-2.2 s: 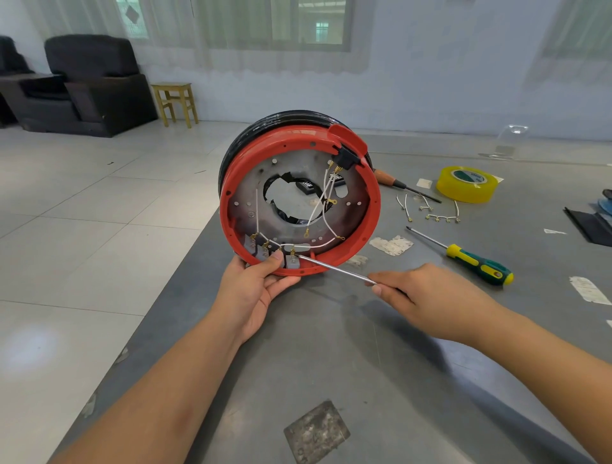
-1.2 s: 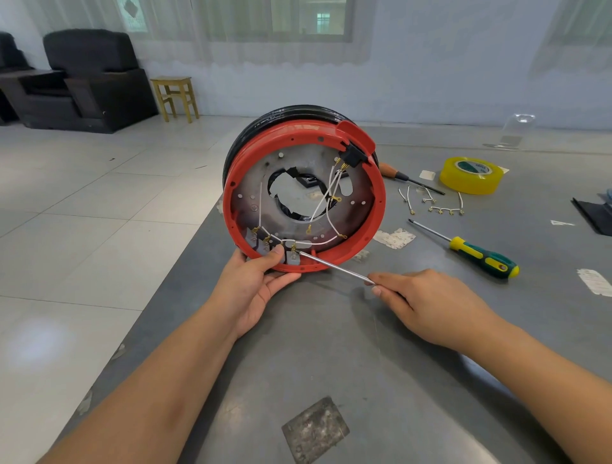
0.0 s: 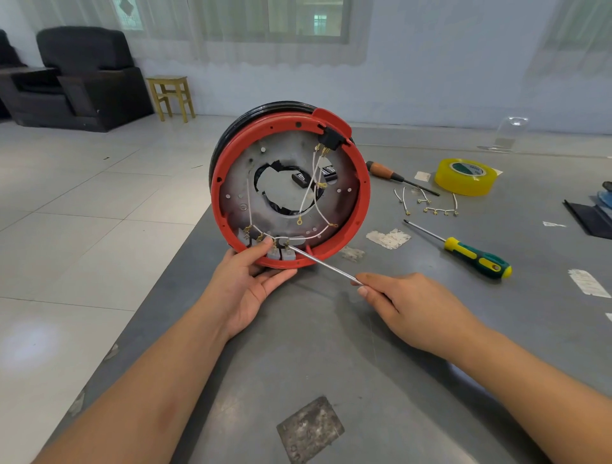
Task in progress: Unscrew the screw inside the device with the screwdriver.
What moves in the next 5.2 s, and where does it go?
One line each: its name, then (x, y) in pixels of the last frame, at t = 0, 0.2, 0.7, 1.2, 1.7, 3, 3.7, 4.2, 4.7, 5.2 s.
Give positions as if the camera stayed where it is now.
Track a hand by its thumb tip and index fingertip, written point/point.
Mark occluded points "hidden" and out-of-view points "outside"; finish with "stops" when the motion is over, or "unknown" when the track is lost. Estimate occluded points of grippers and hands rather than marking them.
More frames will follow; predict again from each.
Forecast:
round red and black appliance base: (290, 186) (300, 189) (304, 195) (299, 196) (293, 192) (298, 194) (296, 192) (294, 192) (294, 193) (288, 191)
left hand: (273, 240)/(271, 238) (271, 232)/(269, 235) (264, 232)/(265, 231) (261, 233)/(264, 238) (265, 241)/(264, 242) (266, 248)/(266, 241) (263, 248)/(266, 243) (262, 249)/(262, 242) stops
right hand: (363, 287)/(352, 275) (362, 290)/(351, 277) (358, 290)/(347, 284) (359, 284)/(349, 280) (364, 281)/(354, 274) (360, 272)/(351, 288) (359, 276)/(352, 279) (357, 288)/(349, 273) (362, 294)/(358, 277) (359, 294)/(359, 280)

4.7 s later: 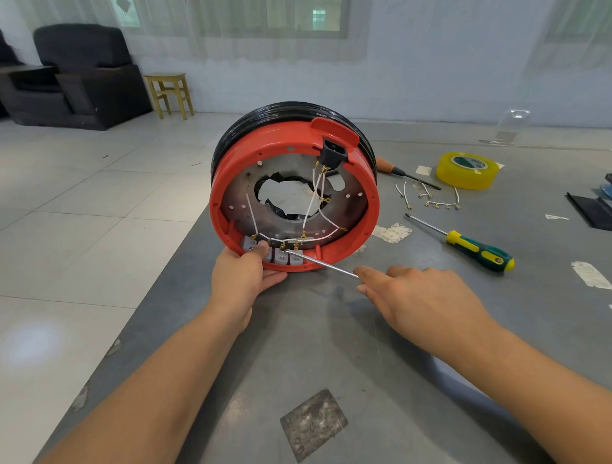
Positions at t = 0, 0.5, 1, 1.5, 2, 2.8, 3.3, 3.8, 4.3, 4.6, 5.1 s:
round red and black appliance base: (295, 187) (288, 185) (284, 184) (297, 187) (295, 186) (270, 180) (281, 182) (285, 181) (261, 176) (277, 177) (282, 179)
teal and black handled screwdriver: (354, 276) (351, 276) (353, 275) (356, 283) (347, 283) (334, 290) (341, 287) (338, 291) (328, 291) (352, 291) (355, 286)
right hand: (364, 287)/(360, 270) (361, 287)/(361, 274) (357, 288)/(357, 267) (356, 284)/(359, 283) (348, 290)/(353, 283) (331, 302)/(338, 291) (352, 296)/(346, 285) (343, 303)/(339, 284) (328, 310)/(323, 282) (349, 292)/(346, 290) (353, 284)/(335, 290)

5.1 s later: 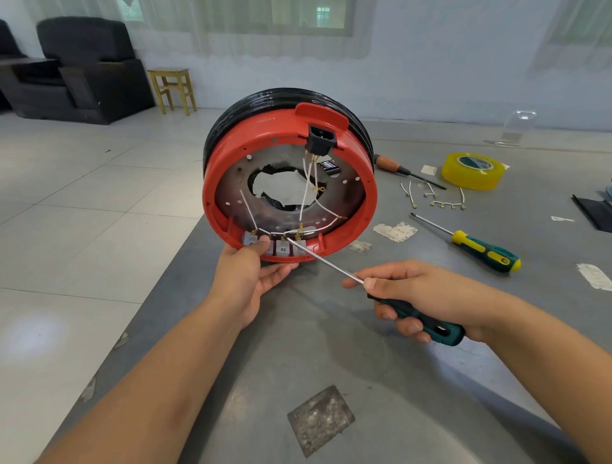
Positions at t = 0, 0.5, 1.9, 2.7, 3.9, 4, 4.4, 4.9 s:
round red and black appliance base: (290, 176) (304, 181) (290, 180) (295, 181) (283, 179) (285, 179) (289, 180) (298, 182)
teal and black handled screwdriver: (363, 283) (364, 284) (371, 287) (344, 300) (345, 302) (349, 296) (345, 299) (347, 302)
left hand: (267, 240)/(267, 234) (272, 239)/(266, 229) (267, 242)/(266, 236) (269, 239)/(267, 232) (265, 238)/(255, 232) (267, 237)/(258, 235) (254, 226)/(259, 233) (258, 234)/(262, 238)
right hand: (362, 282)/(343, 287) (363, 285)/(345, 289) (364, 291)/(354, 277) (338, 303)/(343, 311) (343, 302)/(327, 299) (347, 298)/(330, 294) (342, 300)/(325, 293) (341, 304)/(327, 300)

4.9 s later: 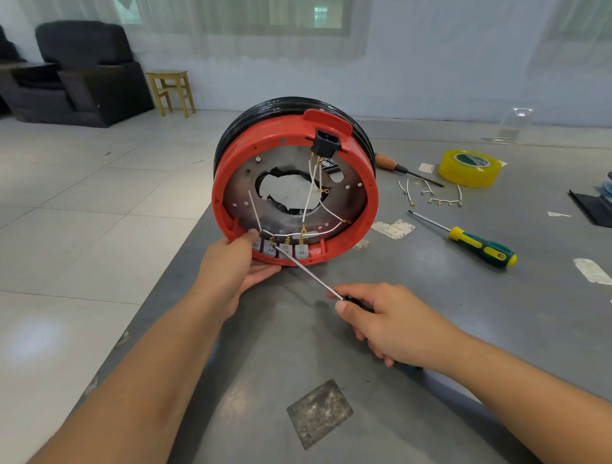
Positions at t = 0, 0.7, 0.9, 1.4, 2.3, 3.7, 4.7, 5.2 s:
round red and black appliance base: (295, 181) (291, 179) (291, 180) (294, 179) (296, 181) (286, 180) (274, 177) (283, 177)
teal and black handled screwdriver: (344, 298) (364, 284) (363, 282) (361, 281) (362, 250) (359, 279) (340, 291) (346, 283)
right hand: (338, 301)/(325, 297) (359, 284)/(342, 285) (360, 280)/(343, 283) (358, 281)/(345, 275) (364, 250)/(353, 253) (354, 282)/(351, 270) (334, 292)/(338, 288) (340, 282)/(346, 283)

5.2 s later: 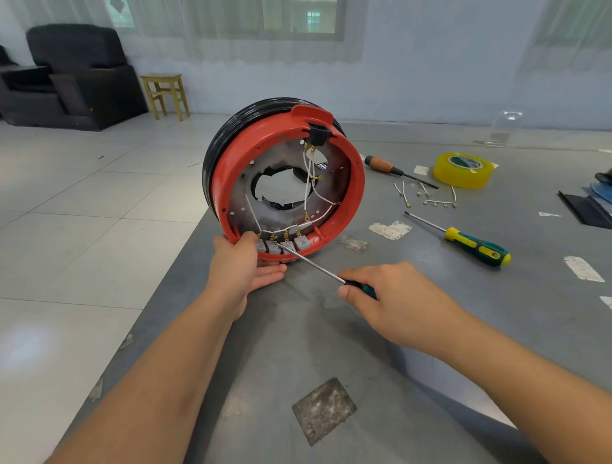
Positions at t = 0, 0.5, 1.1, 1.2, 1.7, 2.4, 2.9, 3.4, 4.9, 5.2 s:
teal and black handled screwdriver: (347, 282) (350, 281) (353, 284) (353, 284) (355, 284) (354, 276) (359, 280) (359, 283) (348, 294) (345, 299)
right hand: (341, 282)/(347, 283) (344, 280)/(350, 281) (346, 285)/(348, 287) (345, 285)/(347, 286) (346, 285)/(344, 282) (355, 272)/(345, 276) (354, 280)/(356, 285) (353, 285)/(354, 275) (341, 297)/(342, 292) (339, 301)/(337, 289)

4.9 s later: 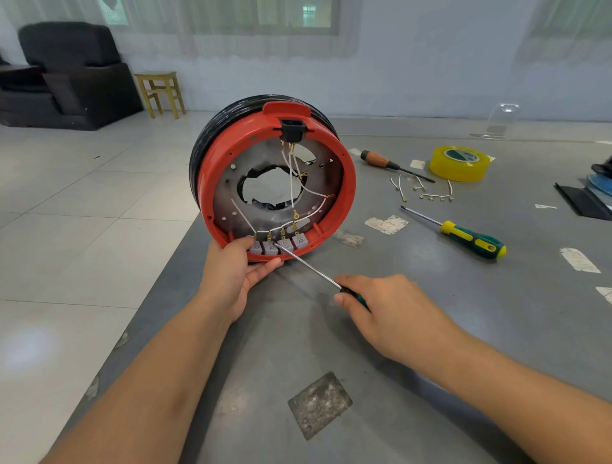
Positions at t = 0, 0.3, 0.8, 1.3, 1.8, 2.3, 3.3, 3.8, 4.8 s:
round red and black appliance base: (273, 178) (266, 177) (258, 174) (257, 173) (282, 176) (295, 179) (300, 177) (267, 171) (274, 171)
teal and black handled screwdriver: (343, 289) (340, 294) (337, 290) (345, 285) (377, 242) (368, 226) (384, 229) (386, 213) (363, 245)
left hand: (252, 240)/(247, 227) (251, 242)/(248, 233) (250, 240)/(251, 235) (249, 233)/(254, 233) (275, 232)/(279, 239) (280, 225)/(289, 250) (279, 239)/(262, 221) (260, 220)/(236, 216) (260, 237)/(235, 213)
right hand: (336, 293)/(338, 287) (334, 297)/(332, 285) (330, 293)/(327, 278) (342, 288)/(337, 278) (343, 239)/(358, 247) (333, 221)/(347, 228) (363, 238)/(367, 228) (371, 218)/(372, 196) (383, 254)/(373, 236)

